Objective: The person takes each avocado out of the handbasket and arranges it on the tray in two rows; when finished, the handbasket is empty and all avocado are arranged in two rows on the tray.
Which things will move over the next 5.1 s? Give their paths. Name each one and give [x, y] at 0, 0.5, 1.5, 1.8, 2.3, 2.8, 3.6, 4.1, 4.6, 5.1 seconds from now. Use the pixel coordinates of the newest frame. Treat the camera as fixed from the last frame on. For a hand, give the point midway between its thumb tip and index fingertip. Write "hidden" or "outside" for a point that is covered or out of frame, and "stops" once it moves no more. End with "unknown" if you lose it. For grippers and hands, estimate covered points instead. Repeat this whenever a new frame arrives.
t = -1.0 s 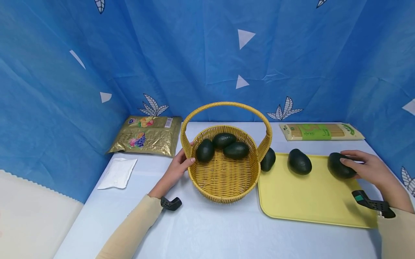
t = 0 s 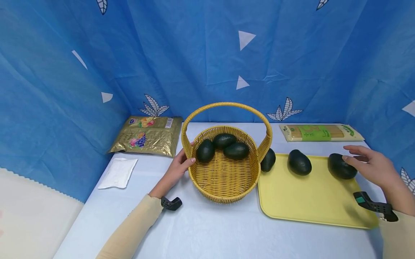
dark green avocado: [237, 150] [237, 150] [237, 150] [237, 150] [235, 152] [236, 152] [236, 163] stops
right hand: [349, 152] [327, 151] [246, 166] [229, 163] [227, 158] [229, 158] [228, 170] [228, 172] [227, 170] [232, 168]

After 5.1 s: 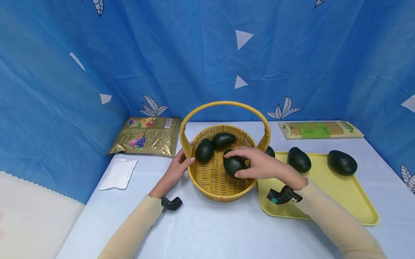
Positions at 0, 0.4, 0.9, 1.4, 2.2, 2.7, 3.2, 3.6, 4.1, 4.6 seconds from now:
dark green avocado: [235, 164] [242, 164] [260, 168] [277, 178] [273, 192] [271, 196] stops
right hand: [231, 167] [238, 167] [258, 170] [275, 178] [270, 191] [270, 190] [270, 189] [270, 189] [272, 188] [270, 175]

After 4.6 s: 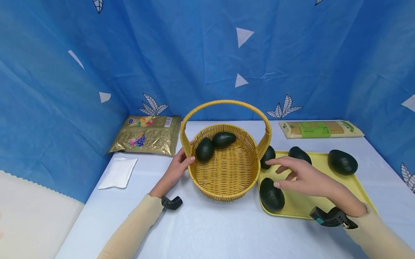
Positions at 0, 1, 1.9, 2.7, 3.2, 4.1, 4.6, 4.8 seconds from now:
dark green avocado: [224, 140] [224, 140] [222, 142] [222, 143] [223, 143] [227, 150] [228, 154] [229, 154]
right hand: [271, 175] [214, 147] [217, 148] [216, 144] [216, 145] [219, 151] stops

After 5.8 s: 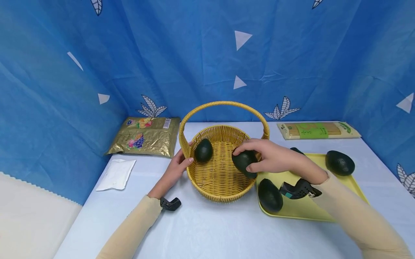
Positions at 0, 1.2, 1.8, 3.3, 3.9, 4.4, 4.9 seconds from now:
dark green avocado: [245, 163] [300, 184] [309, 193] [307, 199] [302, 198] [310, 200] [311, 199]
right hand: [241, 162] [300, 182] [308, 190] [310, 192] [301, 187] [307, 190] [310, 189]

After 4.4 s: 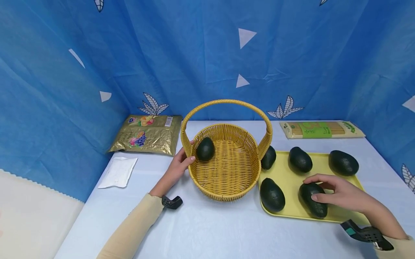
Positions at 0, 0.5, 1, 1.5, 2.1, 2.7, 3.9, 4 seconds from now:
right hand: [310, 191] [313, 189] [316, 185] [317, 180] [290, 170] [229, 161] [199, 147] [199, 147]

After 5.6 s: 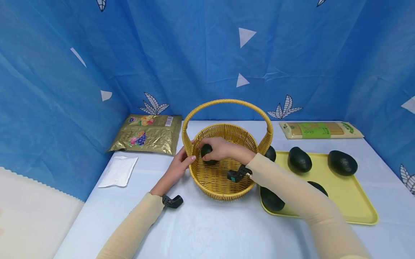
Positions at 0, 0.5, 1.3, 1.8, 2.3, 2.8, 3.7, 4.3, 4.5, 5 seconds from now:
dark green avocado: [209, 154] [220, 159] [253, 168] [286, 176] [321, 178] [343, 180] [358, 197] [362, 200] [366, 204] [368, 205]
right hand: [200, 154] [210, 160] [244, 172] [281, 174] [317, 173] [339, 174] [352, 189] [358, 191] [361, 194] [364, 193]

